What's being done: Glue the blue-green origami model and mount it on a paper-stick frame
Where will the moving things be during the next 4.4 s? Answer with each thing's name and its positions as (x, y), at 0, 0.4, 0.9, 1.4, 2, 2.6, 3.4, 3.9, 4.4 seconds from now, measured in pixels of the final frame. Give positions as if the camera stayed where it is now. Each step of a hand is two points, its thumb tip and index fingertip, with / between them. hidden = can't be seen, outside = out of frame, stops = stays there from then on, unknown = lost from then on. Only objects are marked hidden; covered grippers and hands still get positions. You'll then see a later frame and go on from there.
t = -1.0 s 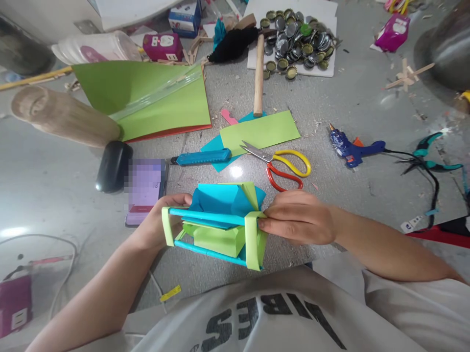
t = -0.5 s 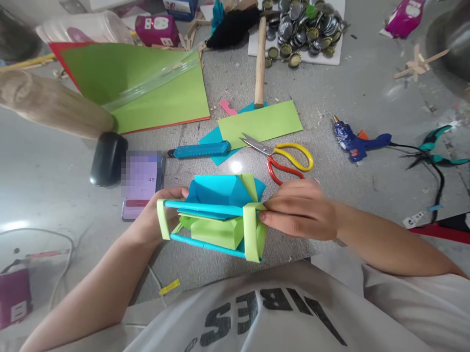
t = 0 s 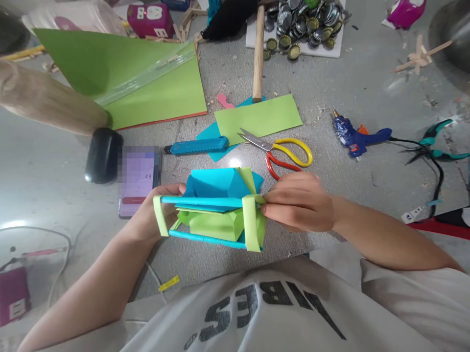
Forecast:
blue-green origami model with paper-stick frame: (213, 208) (213, 195) (228, 182) (227, 180) (226, 179) (225, 188) (232, 191) (222, 187) (223, 184)
left hand: (193, 204)/(189, 203) (189, 199)/(187, 201) (197, 211)/(194, 203) (196, 216)/(175, 203) (186, 203)/(182, 204) (181, 236)/(176, 210) (203, 254)/(211, 233) (197, 226)/(201, 219) (198, 216)/(196, 208)
right hand: (273, 216)/(261, 214) (260, 204)/(265, 198) (264, 170)/(265, 171) (258, 172)/(264, 167) (258, 177)/(262, 169) (254, 181)/(263, 169) (260, 167)/(259, 152) (271, 174)/(253, 156) (267, 173)/(253, 161)

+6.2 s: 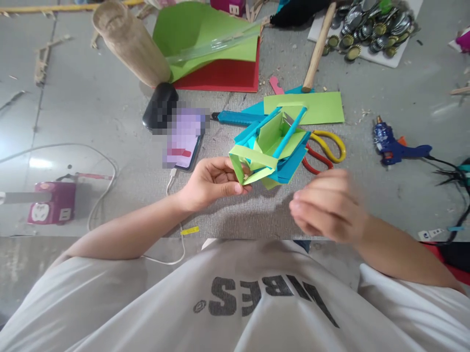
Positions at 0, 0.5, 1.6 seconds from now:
left hand: (250, 193)/(245, 177) (264, 193)/(257, 183) (220, 152)/(220, 139)

